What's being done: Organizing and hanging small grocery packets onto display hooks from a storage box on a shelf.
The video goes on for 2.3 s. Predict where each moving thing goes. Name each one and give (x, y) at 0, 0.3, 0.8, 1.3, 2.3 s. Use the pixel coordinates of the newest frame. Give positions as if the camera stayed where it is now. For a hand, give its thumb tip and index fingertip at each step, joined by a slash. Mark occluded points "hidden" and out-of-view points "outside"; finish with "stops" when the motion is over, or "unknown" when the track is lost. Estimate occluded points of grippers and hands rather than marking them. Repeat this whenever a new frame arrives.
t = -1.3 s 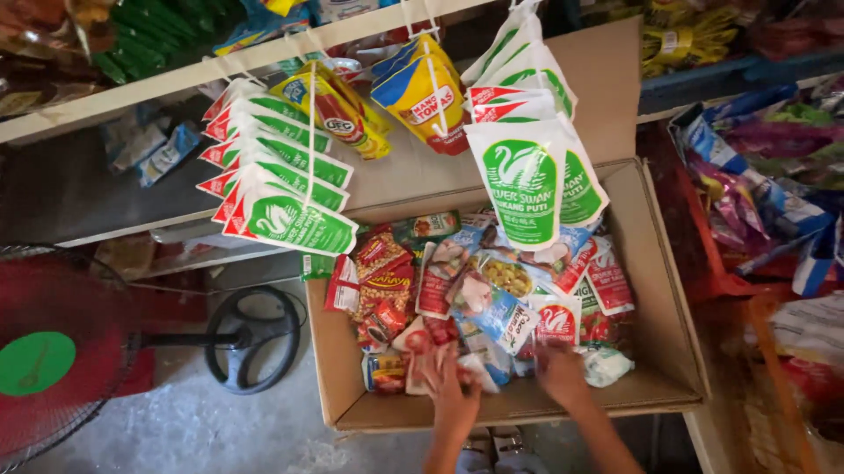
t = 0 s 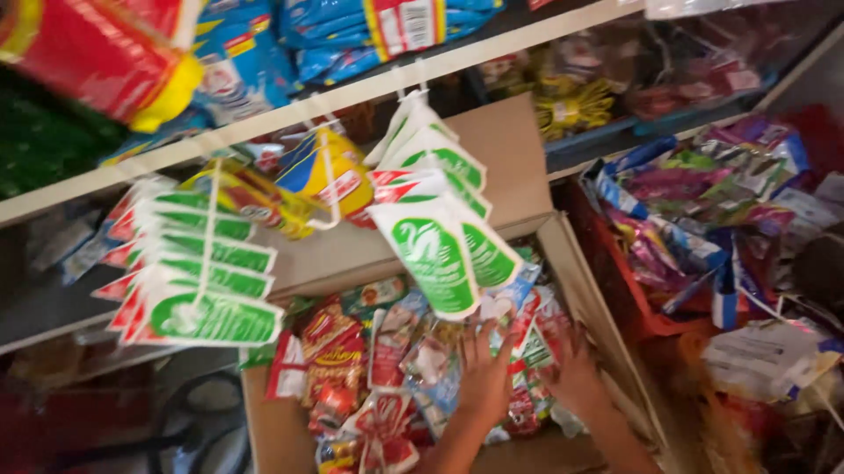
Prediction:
bunch of blue, red and white seasoning packets: (514, 313) (521, 301) (513, 313) (449, 355) (425, 373)
left hand: (504, 370)/(513, 334) (511, 334)/(532, 290) (498, 324)/(505, 316) (446, 415)/(441, 393) (417, 455)/(394, 431)
right hand: (535, 374)/(558, 324) (530, 367)/(546, 302) (540, 349)/(539, 320) (482, 404)/(479, 360) (436, 444)/(424, 415)

